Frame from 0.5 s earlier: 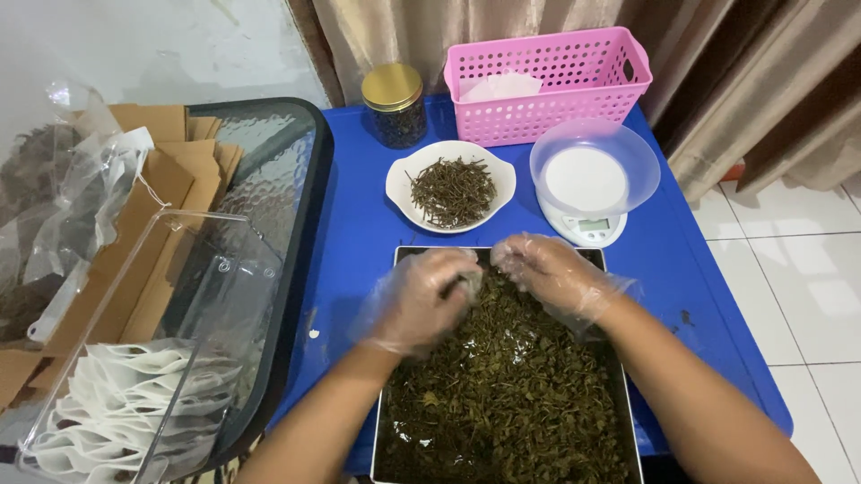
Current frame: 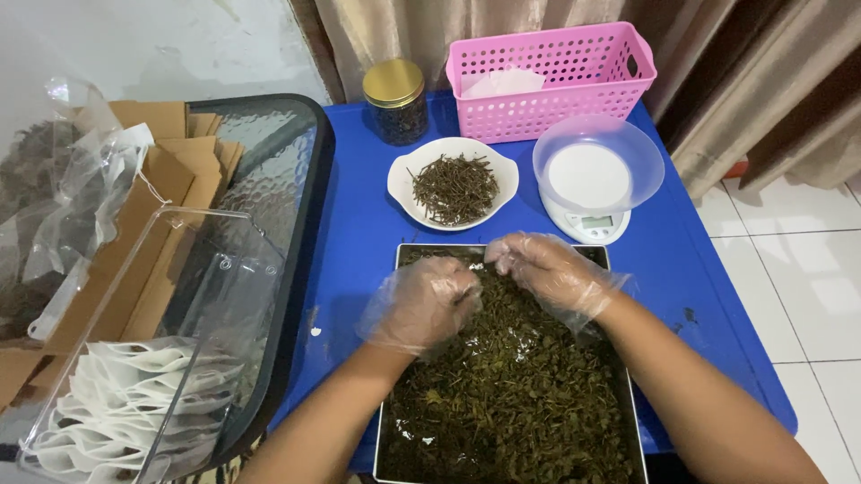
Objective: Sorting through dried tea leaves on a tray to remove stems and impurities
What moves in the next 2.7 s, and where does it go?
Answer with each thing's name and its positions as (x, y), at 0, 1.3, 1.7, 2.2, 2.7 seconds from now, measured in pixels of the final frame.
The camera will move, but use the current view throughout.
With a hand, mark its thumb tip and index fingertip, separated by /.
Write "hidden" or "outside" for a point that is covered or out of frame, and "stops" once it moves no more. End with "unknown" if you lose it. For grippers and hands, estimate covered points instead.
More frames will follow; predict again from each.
small brown tea stem: (484, 263) (503, 254) (503, 195) hidden hidden
left hand: (473, 301)/(469, 295) (480, 301)/(486, 287) (484, 313)/(484, 301) (477, 304)/(472, 303) (421, 230)/(447, 240)
right hand: (510, 264)/(490, 259) (511, 237)/(509, 252) (514, 195)/(508, 196) (483, 124)/(472, 121) (427, 451)/(391, 378)

